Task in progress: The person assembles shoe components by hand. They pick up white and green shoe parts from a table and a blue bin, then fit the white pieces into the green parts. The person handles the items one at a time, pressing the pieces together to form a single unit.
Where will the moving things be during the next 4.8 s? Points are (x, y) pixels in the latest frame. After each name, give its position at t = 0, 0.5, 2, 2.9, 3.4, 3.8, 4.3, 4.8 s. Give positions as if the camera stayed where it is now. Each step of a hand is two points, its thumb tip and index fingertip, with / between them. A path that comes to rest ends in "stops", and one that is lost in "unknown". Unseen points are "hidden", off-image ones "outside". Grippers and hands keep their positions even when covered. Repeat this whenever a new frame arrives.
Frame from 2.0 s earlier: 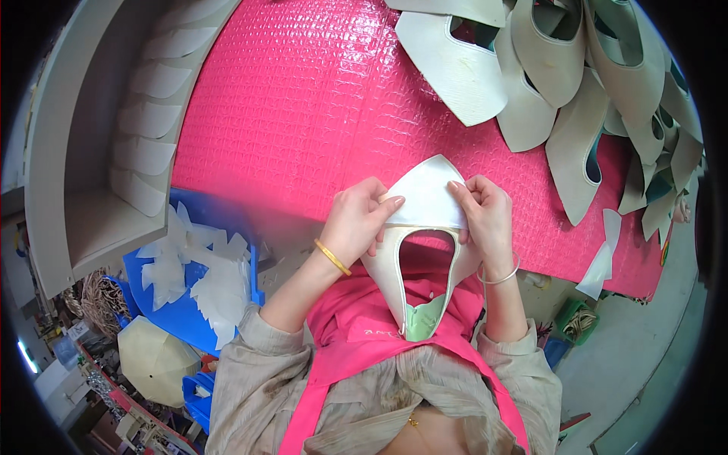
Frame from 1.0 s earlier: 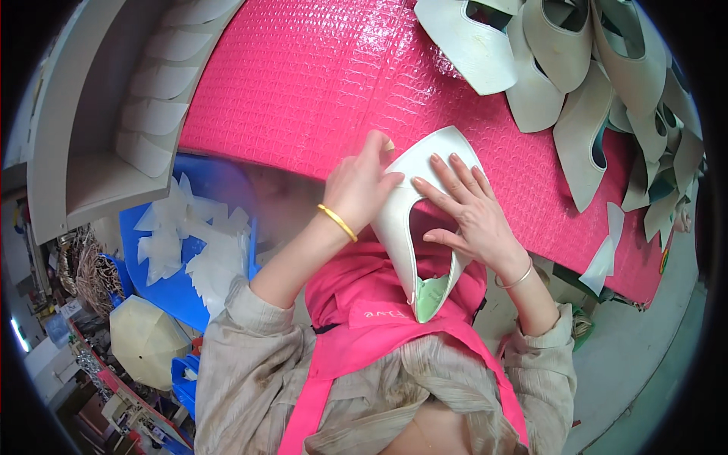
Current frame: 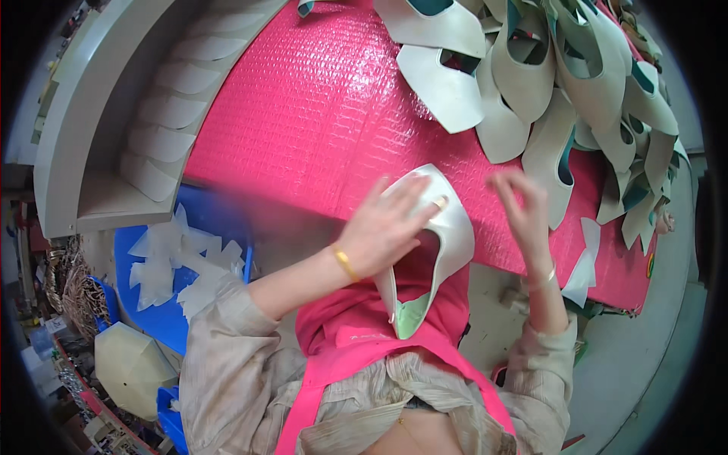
white shoe upper with green and teal lining: (432, 231) (371, 134) (362, 127) (362, 127) (365, 127) (404, 98) (402, 69) (409, 76)
long white reinforcement strip: hidden hidden hidden (235, 6) (516, 207) (499, 152) (472, 198) (476, 203)
left hand: (414, 226)/(436, 197) (375, 107)/(388, 73) outside outside (413, 250)/(395, 209) (416, 121)/(442, 131) outside outside/(421, 20)
right hand: (494, 187)/(492, 171) (492, 118)/(478, 103) (501, 194)/(482, 174) (323, 28)/outside (521, 189)/(516, 158) (503, 151)/(520, 108) (483, 200)/(507, 166) (430, 65)/(438, 52)

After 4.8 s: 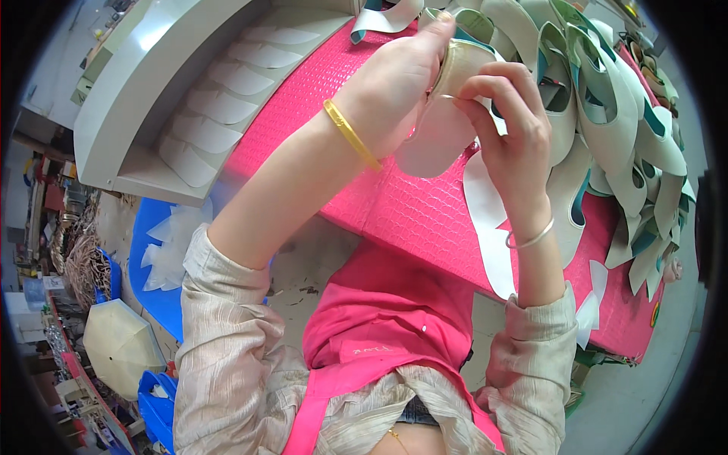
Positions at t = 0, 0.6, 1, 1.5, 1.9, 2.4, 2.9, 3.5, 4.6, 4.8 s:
white shoe upper with green and teal lining: (444, 111) (446, 124) (417, 65) (439, 118) (419, 116) (408, 108) (443, 139) (461, 108) (419, 152) (413, 147)
long white reinforcement strip: (489, 222) (489, 222) (488, 217) (544, 146) (498, 140) (483, 135) (510, 119) (524, 110) (420, 194) (410, 194)
left hand: (437, 33)/(460, 63) (469, 84)/(485, 82) (421, 80)/(431, 84) (446, 127)/(465, 127) (418, 128)/(457, 139) (431, 102)/(461, 140) (496, 61)/(496, 77) (517, 30)/(526, 55) (400, 223)/(408, 206) (422, 196)/(421, 158)
right hand: (464, 101)/(471, 92) (495, 48)/(502, 43) (484, 214)/(497, 207) (528, 144)/(539, 107) (488, 127)/(512, 89) (481, 119)/(505, 85) (486, 175)/(531, 152) (459, 146)/(486, 128) (426, 156)/(432, 151) (406, 158)/(419, 143)

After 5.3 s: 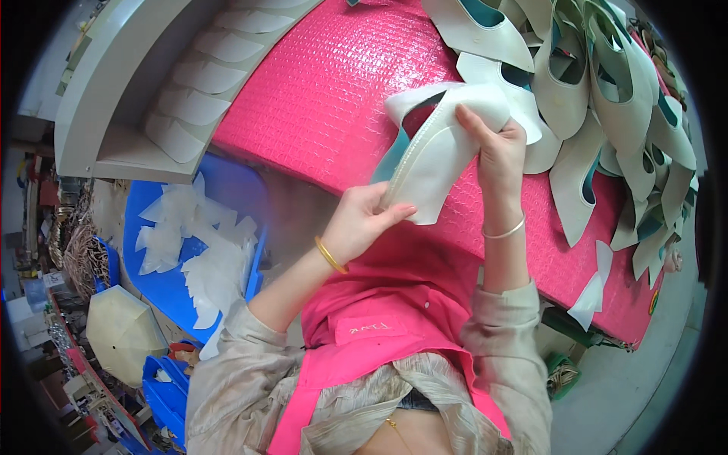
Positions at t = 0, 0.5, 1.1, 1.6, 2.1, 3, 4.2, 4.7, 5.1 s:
white shoe upper with green and teal lining: (436, 139) (390, 111) (399, 107) (382, 112) (407, 114) (376, 132) (445, 151) (443, 180) (422, 159)
long white reinforcement strip: (440, 159) (389, 116) (398, 110) (409, 133) (411, 115) hidden hidden hidden hidden
left hand: (414, 222)/(416, 188) (348, 66)/(382, 83) (354, 52)/(390, 80) (431, 194)/(431, 183) (386, 147)/(395, 133) (253, 85)/(343, 51) (429, 220)/(446, 181) (401, 237)/(432, 229) (444, 210)/(451, 175)
right hand: (463, 105)/(462, 100) (393, 161)/(387, 134) (413, 147)/(405, 160) (460, 96)/(435, 130) (402, 150)/(396, 119) (428, 122)/(424, 160) (493, 119)/(496, 144) (466, 167)/(506, 159) (424, 133)/(406, 104)

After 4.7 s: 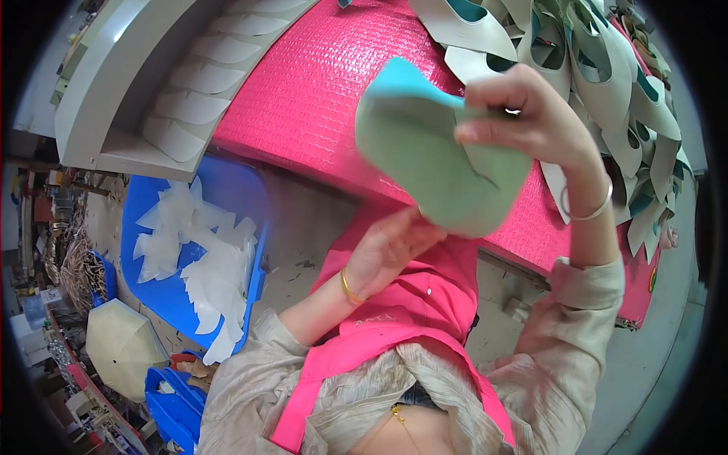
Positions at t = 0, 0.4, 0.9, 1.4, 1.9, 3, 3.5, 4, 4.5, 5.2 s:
white shoe upper with green and teal lining: (439, 154) (418, 141) (437, 134) (440, 174) (454, 181) (430, 149) (420, 148) (422, 155) (427, 154) (495, 149)
left hand: (402, 217)/(431, 209) (441, 191)/(445, 156) (435, 169)/(436, 159) (425, 212)/(425, 208) (433, 219)/(433, 211) (441, 174)/(427, 165) (445, 204)/(455, 191) (452, 208)/(461, 189) (471, 209)/(480, 189) (488, 195)/(487, 192)
right hand: (459, 136)/(494, 129) (418, 115)/(399, 92) (489, 165)/(480, 159) (472, 209)/(468, 199) (480, 220)/(478, 211) (465, 183)/(471, 173) (471, 170)/(470, 164) (469, 179)/(479, 170) (482, 178)/(479, 167) (520, 168)/(506, 156)

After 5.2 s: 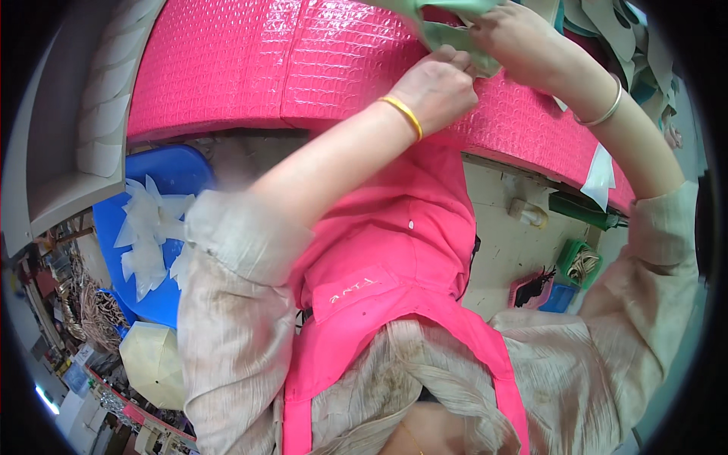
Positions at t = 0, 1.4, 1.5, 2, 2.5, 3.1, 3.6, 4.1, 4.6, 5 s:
white shoe upper with green and teal lining: (446, 25) (414, 32) (412, 36) (407, 31) (444, 23) (448, 35) (418, 49) (410, 45) (414, 44) (430, 48)
left hand: (454, 87)/(452, 83) (415, 120)/(413, 94) (411, 120)/(410, 93) (430, 112)/(438, 86) (427, 96)/(419, 97) (397, 125)/(393, 120) (394, 133)/(405, 103) (418, 134)/(428, 99) (429, 136)/(440, 98) (452, 131)/(459, 96)
right hand: (488, 44)/(464, 31) (432, 65)/(418, 49) (439, 63)/(430, 47) (447, 68)/(441, 52) (484, 66)/(467, 49) (479, 105)/(466, 91) (428, 78)/(430, 66) (442, 85)/(433, 66) (448, 83)/(434, 64) (467, 76)/(453, 56)

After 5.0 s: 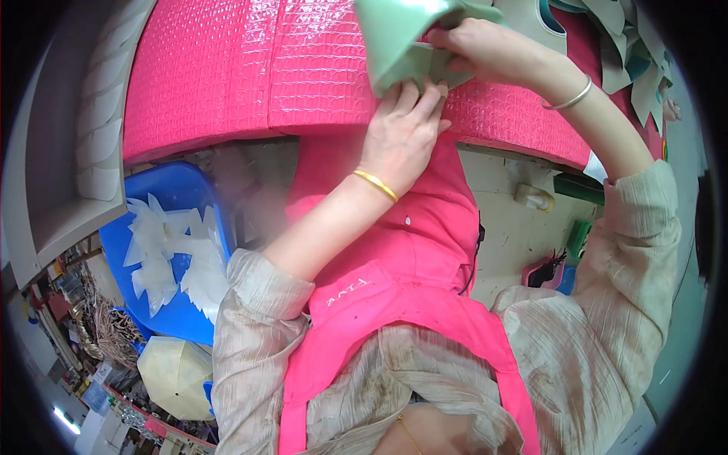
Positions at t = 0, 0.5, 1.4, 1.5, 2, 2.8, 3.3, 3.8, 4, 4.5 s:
white shoe upper with green and teal lining: (412, 40) (422, 37) (456, 33) (456, 34) (438, 28) (468, 44) (372, 81) (380, 74) (415, 81) (443, 91)
left hand: (444, 122)/(446, 86) (468, 119)/(465, 84) (475, 105)/(474, 77) (485, 106)/(482, 77) (377, 105)/(374, 86) (464, 157)/(477, 119) (417, 177)/(434, 165) (318, 29)/(311, 50) (374, 14)/(376, 37) outside
right hand: (453, 65)/(436, 46) (469, 68)/(448, 53) (482, 52)/(455, 33) (482, 55)/(456, 33) (412, 126)/(405, 75) (510, 138)/(511, 131) (425, 91)/(410, 53) (428, 84)/(415, 69) (455, 84)/(443, 65) (477, 74)/(470, 58)

